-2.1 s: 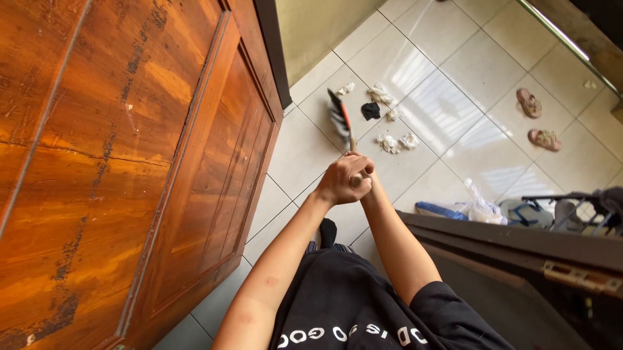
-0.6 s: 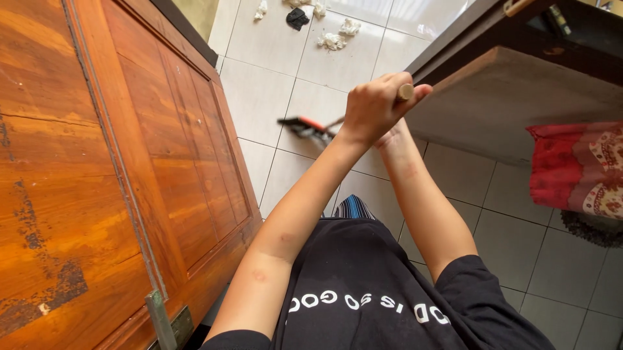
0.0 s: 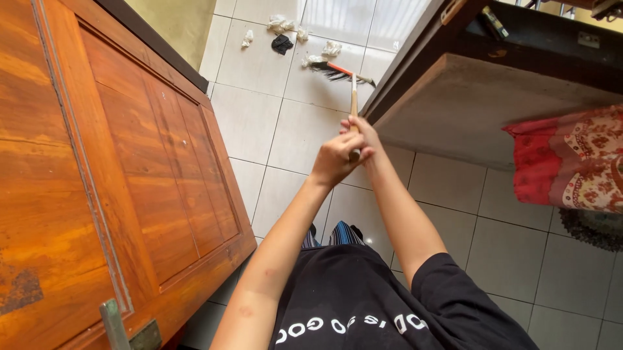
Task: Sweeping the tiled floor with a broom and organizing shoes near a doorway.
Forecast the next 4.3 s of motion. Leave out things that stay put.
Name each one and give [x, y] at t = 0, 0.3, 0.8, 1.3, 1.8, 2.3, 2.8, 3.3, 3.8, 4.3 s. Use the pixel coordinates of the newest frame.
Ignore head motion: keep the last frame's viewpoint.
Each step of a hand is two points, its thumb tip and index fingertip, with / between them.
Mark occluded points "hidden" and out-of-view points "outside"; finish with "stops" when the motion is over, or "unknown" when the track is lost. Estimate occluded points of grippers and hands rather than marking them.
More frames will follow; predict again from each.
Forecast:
black-bristled broom with wooden handle: [354, 95] [331, 141] [395, 201] [430, 191] [440, 158] [444, 138] [450, 141] [444, 133] [440, 135] [438, 133]
left hand: [374, 151]/[361, 147] [426, 138]/[399, 137] [499, 165]/[464, 161] [515, 158]/[515, 142] [506, 122]/[512, 90] [495, 107]/[498, 76] [493, 112]/[493, 83] [483, 114]/[482, 84] [473, 117]/[469, 87] [447, 115]/[442, 83]
right hand: [350, 115]/[350, 121] [375, 121]/[360, 122] [428, 168]/[405, 154] [475, 157]/[463, 147] [499, 111]/[478, 108] [499, 86]/[473, 97] [495, 95]/[496, 102] [483, 97]/[489, 99] [482, 98]/[491, 97] [463, 107]/[465, 96]

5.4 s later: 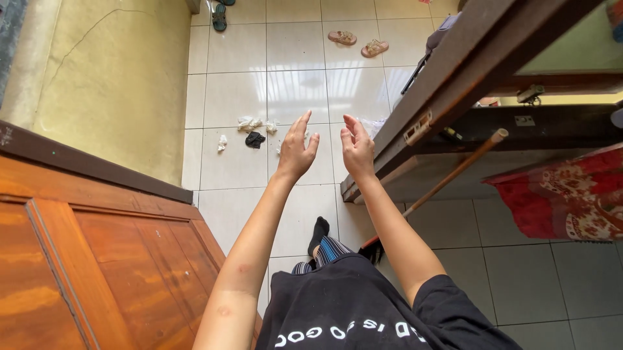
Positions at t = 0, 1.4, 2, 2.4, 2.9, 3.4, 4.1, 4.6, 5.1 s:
left hand: [316, 135]/[308, 110] [337, 14]/outside outside outside outside outside outside outside outside
right hand: [343, 127]/[345, 115] [366, 21]/[371, 15] [401, 4]/outside outside outside outside outside outside outside

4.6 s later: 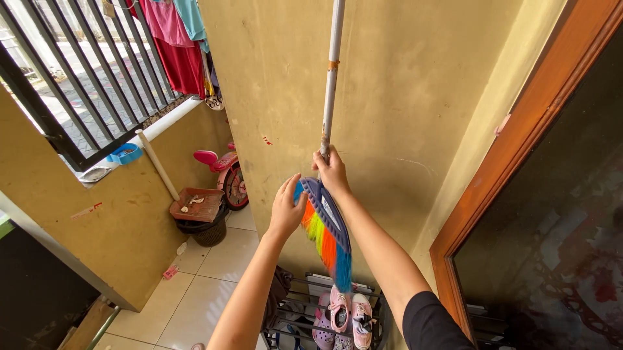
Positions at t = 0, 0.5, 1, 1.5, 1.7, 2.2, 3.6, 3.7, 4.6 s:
multicolored broom with gray handle: [327, 126] [311, 168] [267, 282] outside outside outside outside outside outside
left hand: [305, 193]/[299, 174] [301, 199]/[294, 180] [275, 280]/[268, 276] outside outside outside outside outside outside
right hand: [310, 155]/[314, 158] [301, 174]/[304, 179] [260, 304]/[263, 282] outside outside outside outside outside outside

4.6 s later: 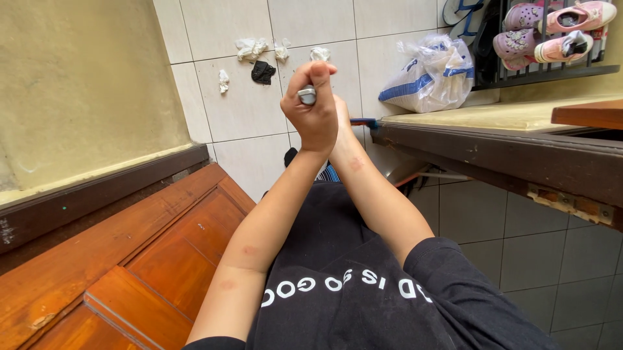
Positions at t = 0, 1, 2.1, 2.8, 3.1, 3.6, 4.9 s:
multicolored broom with gray handle: [331, 112] [305, 106] [223, 96] [192, 151] [195, 104] [159, 97] [123, 17]
crumpled black scrap: [263, 72] [263, 72] [221, 47] hidden hidden hidden outside
left hand: [327, 65]/[335, 73] [237, 78]/[254, 98] [236, 115]/[239, 129] [228, 115]/[224, 119] [221, 87]/[215, 94] [183, 16]/[177, 33] [162, 2]/[159, 20]
right hand: [323, 94]/[318, 102] [293, 98]/[292, 100] [231, 101]/[234, 107] [219, 134]/[213, 141] [219, 98]/[226, 104] [193, 82]/[194, 90] [154, 32]/[159, 36]

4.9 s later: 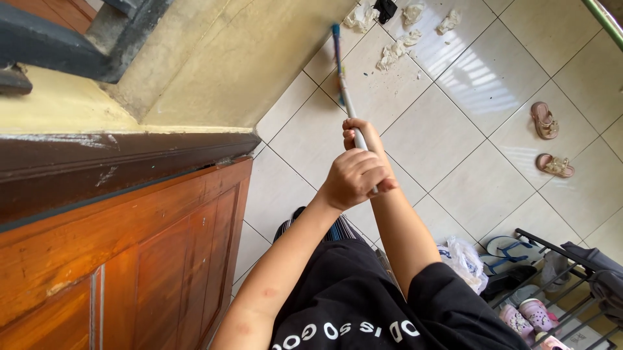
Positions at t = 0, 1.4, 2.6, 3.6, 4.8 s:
multicolored broom with gray handle: [352, 117] [394, 155] [403, 151] [442, 218] [532, 234]
left hand: [401, 181]/[382, 174] [462, 187]/[453, 186] [415, 152]/[392, 162] [464, 181]/[441, 194] [564, 209]/[540, 221]
right hand: [349, 121]/[349, 127] [425, 149]/[405, 156] [389, 146]/[383, 154] [428, 190]/[426, 192] [497, 209]/[496, 211]

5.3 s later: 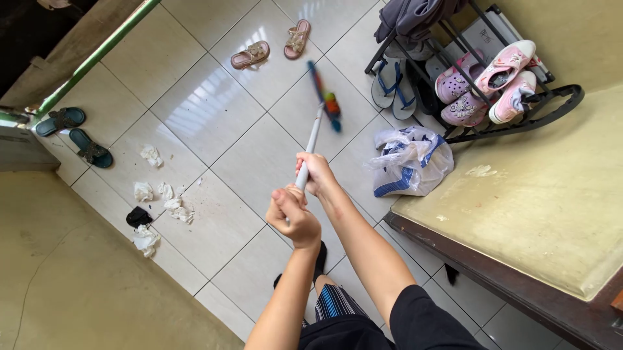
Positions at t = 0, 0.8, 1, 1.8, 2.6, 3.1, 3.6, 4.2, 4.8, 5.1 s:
multicolored broom with gray handle: [311, 144] [239, 169] [302, 165] [251, 207] [239, 266] [229, 284] [301, 300] [340, 324] [330, 327] [289, 348]
left hand: [275, 191]/[297, 209] [214, 223]/[242, 237] [242, 209]/[262, 221] [186, 272]/[212, 287] [166, 347]/outside [204, 347]/outside [239, 344]/outside outside [315, 336]/outside outside
right hand: [298, 156]/[301, 161] [238, 175]/[243, 179] [291, 167]/[291, 171] [247, 201]/[248, 206] [234, 247]/[237, 254] [232, 261]/[238, 272] [289, 273]/[291, 278] [332, 270]/[329, 279] [316, 277]/[308, 282] [287, 296]/[275, 297]

